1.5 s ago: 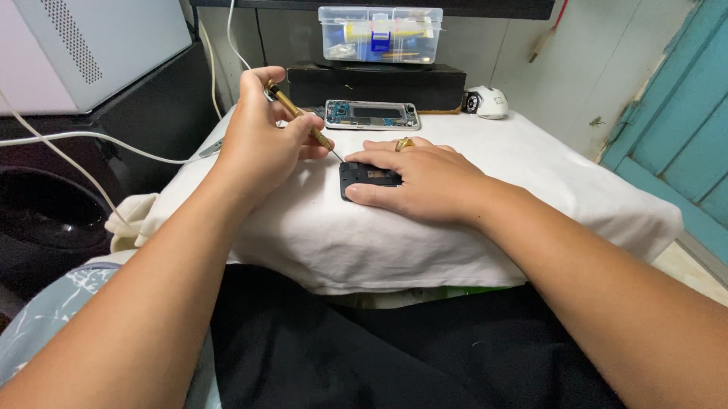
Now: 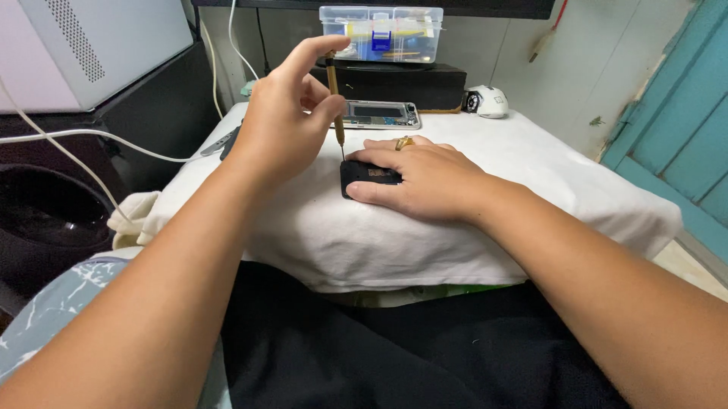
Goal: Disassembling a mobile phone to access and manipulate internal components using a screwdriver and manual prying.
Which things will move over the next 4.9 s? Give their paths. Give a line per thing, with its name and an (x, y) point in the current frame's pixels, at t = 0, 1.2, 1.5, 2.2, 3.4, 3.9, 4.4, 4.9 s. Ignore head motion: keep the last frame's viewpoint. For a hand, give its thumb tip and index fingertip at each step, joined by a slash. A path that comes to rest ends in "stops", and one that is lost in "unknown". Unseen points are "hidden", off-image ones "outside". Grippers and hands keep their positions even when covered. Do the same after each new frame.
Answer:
gold precision screwdriver: (336, 105) (326, 102) (243, 94) (246, 103) (315, 119) (320, 116) (347, 110) (341, 110)
left hand: (335, 103)/(351, 45) (330, 109)/(331, 42) (245, 94)/(221, 44) (243, 100)/(226, 62) (313, 116)/(305, 73) (314, 117)/(316, 66) (346, 109)/(372, 46) (354, 102)/(361, 56)
right hand: (351, 191)/(345, 161) (350, 192)/(344, 153) (353, 191)/(341, 162) (352, 190)/(341, 165) (354, 176)/(367, 151) stops

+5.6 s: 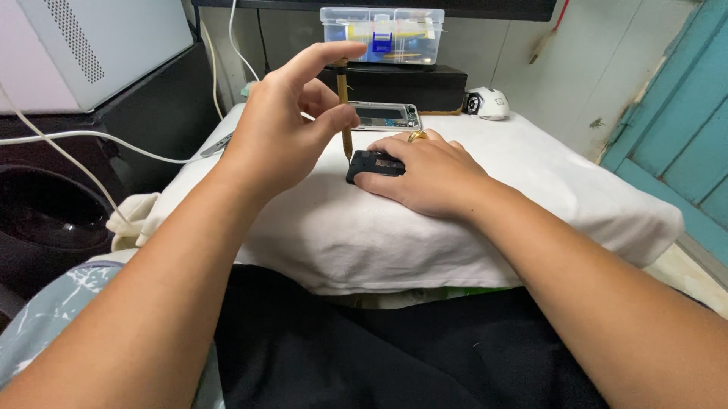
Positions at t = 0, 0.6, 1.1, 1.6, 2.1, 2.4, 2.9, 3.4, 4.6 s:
gold precision screwdriver: (345, 111) (243, 98) (246, 107) (254, 104) (301, 128) (302, 130) (299, 130) (299, 130) (333, 111)
black mobile phone: (390, 172) (394, 170) (452, 182) (446, 184) (413, 184) (407, 182) stops
left hand: (351, 115)/(366, 53) (242, 91)/(220, 61) (246, 102)/(228, 71) (248, 93)/(223, 72) (299, 113)/(280, 92) (300, 116)/(284, 94) (297, 112)/(278, 94) (298, 114)/(279, 94) (338, 103)/(322, 64)
right hand: (357, 179)/(365, 158) (373, 179)/(368, 148) (400, 146)/(455, 135) (488, 178)/(410, 155) (406, 215)/(388, 168) (393, 210)/(384, 170) (388, 201)/(380, 166) stops

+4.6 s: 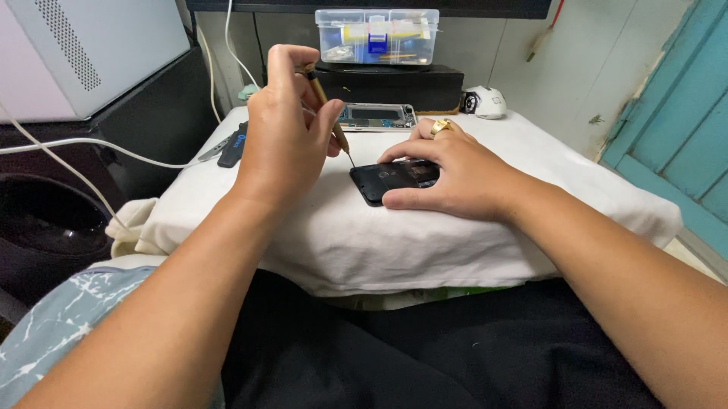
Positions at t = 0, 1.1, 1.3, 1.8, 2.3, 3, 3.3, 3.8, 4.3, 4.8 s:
gold precision screwdriver: (330, 114) (348, 110) (347, 110) (348, 111) (277, 91) (252, 115) (254, 109) (289, 122) stops
left hand: (334, 106)/(317, 68) (338, 111)/(354, 54) (351, 110)/(353, 58) (354, 109)/(353, 59) (283, 92)/(252, 42) (247, 115)/(230, 85) (251, 101)/(228, 75) (282, 110)/(267, 81) (278, 118)/(267, 83) (291, 111)/(272, 84)
right hand: (388, 202)/(378, 169) (387, 202)/(379, 169) (387, 203)/(378, 168) (387, 202)/(379, 168) (394, 199)/(377, 166) (391, 189)/(383, 159) stops

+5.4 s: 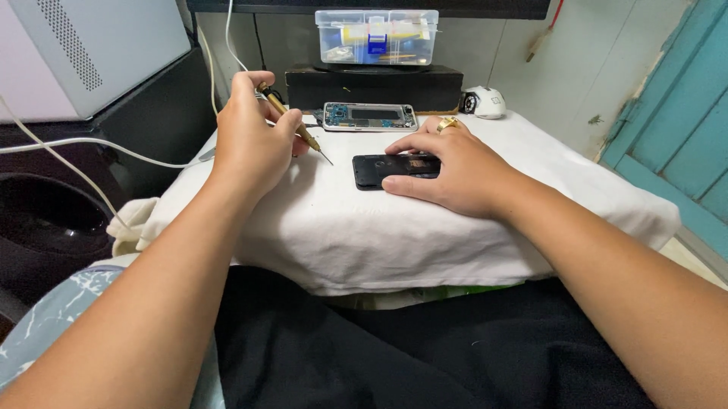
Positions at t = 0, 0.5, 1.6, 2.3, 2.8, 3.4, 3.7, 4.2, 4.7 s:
gold precision screwdriver: (295, 123) (341, 116) (357, 117) (358, 118) (357, 118) (333, 109) (337, 110) (350, 111) (345, 109)
left hand: (294, 112)/(274, 84) (344, 105)/(334, 60) (354, 88)/(368, 62) (372, 119)/(368, 64) (366, 115)/(370, 63) (334, 103)/(324, 56) (339, 107)/(328, 61) (343, 111)/(351, 54) (345, 111)/(347, 57)

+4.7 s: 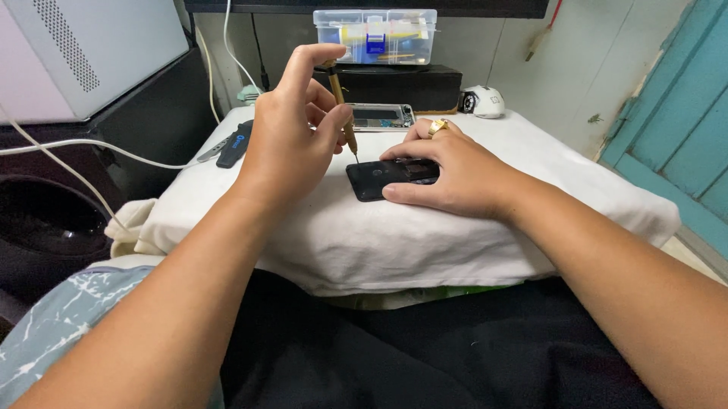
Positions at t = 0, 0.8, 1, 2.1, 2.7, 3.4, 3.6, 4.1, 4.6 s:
gold precision screwdriver: (342, 110) (347, 109) (349, 110) (350, 111) (348, 111) (316, 93) (239, 75) (232, 109) (235, 120)
left hand: (342, 111)/(344, 58) (347, 112)/(347, 54) (346, 115)/(355, 50) (343, 119)/(356, 53) (353, 111)/(357, 54) (320, 98)/(299, 30) (243, 78)/(201, 24) (225, 102)/(202, 66) (224, 109)/(212, 72)
right hand: (389, 193)/(379, 164) (388, 194)/(379, 165) (388, 194)/(379, 165) (388, 194)/(379, 166) (389, 194)/(379, 166) (392, 194)/(388, 149) (390, 195)/(389, 155) (398, 191)/(391, 159) (401, 192)/(387, 153)

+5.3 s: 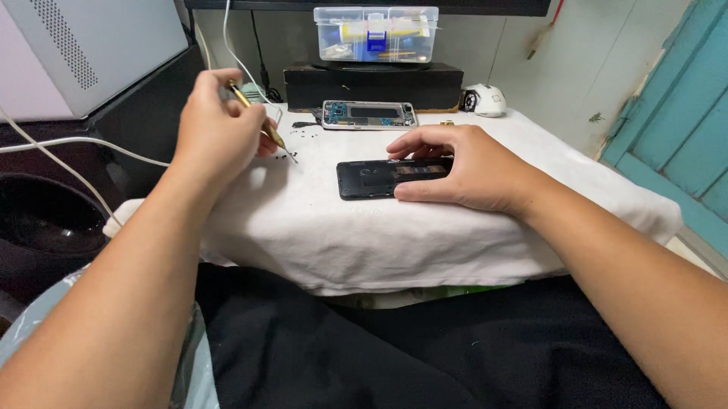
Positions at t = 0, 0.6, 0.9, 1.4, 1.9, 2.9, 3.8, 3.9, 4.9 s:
gold precision screwdriver: (260, 119) (269, 128) (269, 124) (266, 130) (268, 130) (273, 119) (313, 95) (330, 100) (373, 107)
left hand: (255, 109)/(243, 80) (264, 117)/(257, 85) (262, 114)/(252, 83) (273, 115)/(252, 93) (277, 117)/(255, 93) (272, 108)/(253, 75) (319, 86)/(288, 42) (337, 90)/(309, 47) (378, 103)/(381, 55)
right hand: (399, 193)/(389, 159) (399, 194)/(389, 164) (399, 192)/(389, 164) (400, 193)/(390, 164) (400, 193)/(390, 165) (399, 191)/(388, 161) (399, 196)/(394, 165) (399, 194)/(394, 166) (398, 196)/(405, 174)

